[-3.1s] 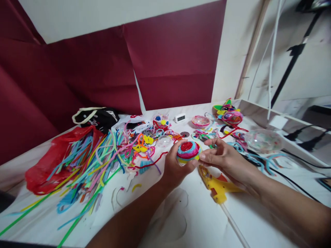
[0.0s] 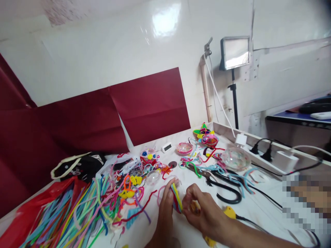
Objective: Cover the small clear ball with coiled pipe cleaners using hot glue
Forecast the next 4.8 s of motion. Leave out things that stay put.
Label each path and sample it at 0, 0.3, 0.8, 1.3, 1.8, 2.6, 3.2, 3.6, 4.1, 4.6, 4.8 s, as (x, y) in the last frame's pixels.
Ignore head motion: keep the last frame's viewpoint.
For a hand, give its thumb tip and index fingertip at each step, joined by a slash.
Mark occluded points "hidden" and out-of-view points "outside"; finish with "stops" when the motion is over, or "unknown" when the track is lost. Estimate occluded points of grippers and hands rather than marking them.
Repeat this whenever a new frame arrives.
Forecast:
small clear ball with coiled pipe cleaners: (177, 197) (179, 191) (183, 184) (186, 178) (186, 178) (183, 183) (179, 197) (179, 198) (184, 182) (186, 177) (186, 177)
left hand: (169, 191)/(171, 181) (161, 186)/(164, 180) (163, 187)/(165, 200) (170, 191)/(173, 198) (171, 190)/(176, 197) (167, 187)/(169, 200) (182, 205)/(175, 180) (185, 208)/(176, 180) (188, 198)/(195, 200) (188, 199)/(192, 207) (168, 199)/(172, 199)
right hand: (187, 210)/(188, 204) (188, 204)/(191, 199) (189, 194)/(194, 190) (191, 187)/(198, 182) (192, 186)/(199, 181) (189, 185)/(201, 174) (187, 195)/(194, 181) (188, 195)/(195, 182) (194, 181)/(202, 171) (196, 179)/(203, 168) (196, 179)/(203, 168)

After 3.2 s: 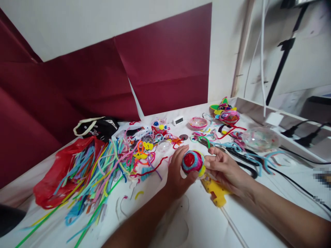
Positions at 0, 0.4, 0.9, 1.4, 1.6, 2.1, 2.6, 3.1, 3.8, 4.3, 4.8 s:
small clear ball with coiled pipe cleaners: (193, 165) (193, 166) (201, 152) (203, 148) (204, 148) (201, 154) (196, 158) (193, 159) (190, 161) stops
left hand: (197, 172)/(190, 149) (199, 175)/(190, 149) (206, 167)/(209, 170) (204, 168)/(204, 175) (180, 165)/(183, 165) (182, 150)/(188, 148) (197, 155)/(198, 153) (202, 169)/(188, 149) (196, 168)/(186, 150) stops
right hand: (204, 164)/(210, 153) (205, 164)/(211, 155) (215, 153)/(222, 145) (218, 151)/(224, 142) (219, 151)/(226, 142) (213, 165)/(230, 153) (204, 170)/(221, 157) (204, 168)/(218, 156) (200, 169)/(210, 156) stops

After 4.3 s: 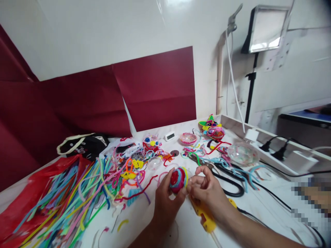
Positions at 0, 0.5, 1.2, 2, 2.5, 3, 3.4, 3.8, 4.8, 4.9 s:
small clear ball with coiled pipe cleaners: (179, 180) (179, 181) (177, 180) (181, 184) (183, 186) (184, 187) (184, 187) (183, 184) (167, 172) (166, 172)
short red pipe cleaner piece: hidden hidden hidden (164, 160) (167, 161) (169, 161) (176, 158) (183, 163) stops
left hand: (185, 187)/(174, 169) (184, 188)/(174, 169) (183, 189)/(174, 168) (185, 199)/(177, 169) (184, 202)/(177, 171) (185, 204)/(178, 171) (186, 204)/(179, 172) (187, 199)/(178, 171) (173, 178)/(165, 164) (170, 176)/(163, 165)
right hand: (188, 188)/(198, 174) (189, 189)/(199, 174) (185, 190)/(193, 175) (177, 157)/(180, 159) (168, 163)/(166, 158) (172, 163)/(171, 158) (180, 158)/(181, 158) (185, 158)/(186, 159) (214, 185)/(210, 184) (214, 184)/(211, 184)

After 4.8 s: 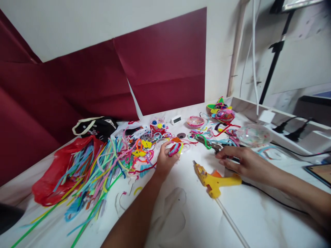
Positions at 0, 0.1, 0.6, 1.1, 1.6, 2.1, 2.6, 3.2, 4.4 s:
small clear ball with coiled pipe cleaners: (175, 149) (174, 149) (173, 155) (163, 145) (174, 165) (177, 168) stops
left hand: (180, 154)/(172, 143) (178, 153)/(171, 144) (173, 155)/(171, 147) (168, 144)/(162, 138) (177, 175)/(171, 153) (180, 177)/(174, 155) (181, 180)/(173, 154) (132, 153)/(130, 148) unknown
right hand: (220, 160)/(216, 160) (221, 160)/(217, 160) (226, 160)/(219, 160) (226, 162)/(218, 163) (224, 162)/(216, 165) (222, 165)/(215, 165) (222, 166)/(216, 165) (223, 166)/(216, 166) (222, 168)/(216, 168)

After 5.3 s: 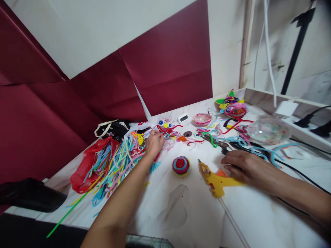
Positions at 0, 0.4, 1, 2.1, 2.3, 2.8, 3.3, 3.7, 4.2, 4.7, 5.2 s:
small clear ball with coiled pipe cleaners: (181, 166) (181, 166) (181, 166) (181, 166) (181, 166) (181, 165) (182, 165) (181, 162) (174, 153) (181, 157) (174, 150)
long red pipe cleaner: (172, 129) (171, 117) (201, 145) (194, 146) (194, 144) (203, 129) (201, 132) (197, 128) (224, 128) (188, 145) (201, 128)
left hand: (163, 136)/(164, 138) (158, 129)/(160, 130) (188, 146)/(191, 142) (174, 145)/(177, 148) (175, 146)/(176, 149) (186, 169)/(183, 152) (183, 180)/(183, 157) (183, 176)/(182, 156) (182, 165)/(174, 146) (189, 171)/(177, 149) (176, 160)/(178, 147)
right hand: (226, 164)/(221, 168) (228, 159)/(220, 156) (205, 145)/(205, 151) (211, 148)/(215, 153) (214, 145)/(215, 148) (220, 135)/(222, 140) (216, 137)/(219, 143) (211, 137)/(216, 142) (205, 157)/(208, 152) (198, 153)/(203, 162) (206, 145)/(207, 144)

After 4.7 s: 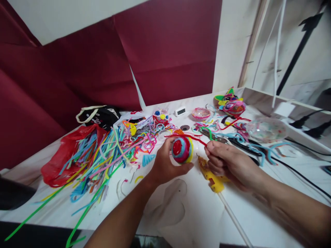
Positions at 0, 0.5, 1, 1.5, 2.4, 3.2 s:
small clear ball with coiled pipe cleaners: (183, 149) (176, 142) (177, 140) (179, 147) (181, 150) (178, 146)
long red pipe cleaner: (191, 136) (207, 119) (206, 125) (201, 132) (198, 144) (213, 143)
left hand: (192, 165)/(180, 140) (180, 152)/(180, 138) (173, 145)/(178, 140) (172, 140)/(186, 143) (181, 147)/(187, 145) (176, 143)/(180, 142)
right hand: (206, 145)/(211, 155) (215, 137)/(214, 137) (214, 136)/(214, 139) (209, 141)/(209, 141) (206, 144)/(207, 148) (231, 162)/(217, 159)

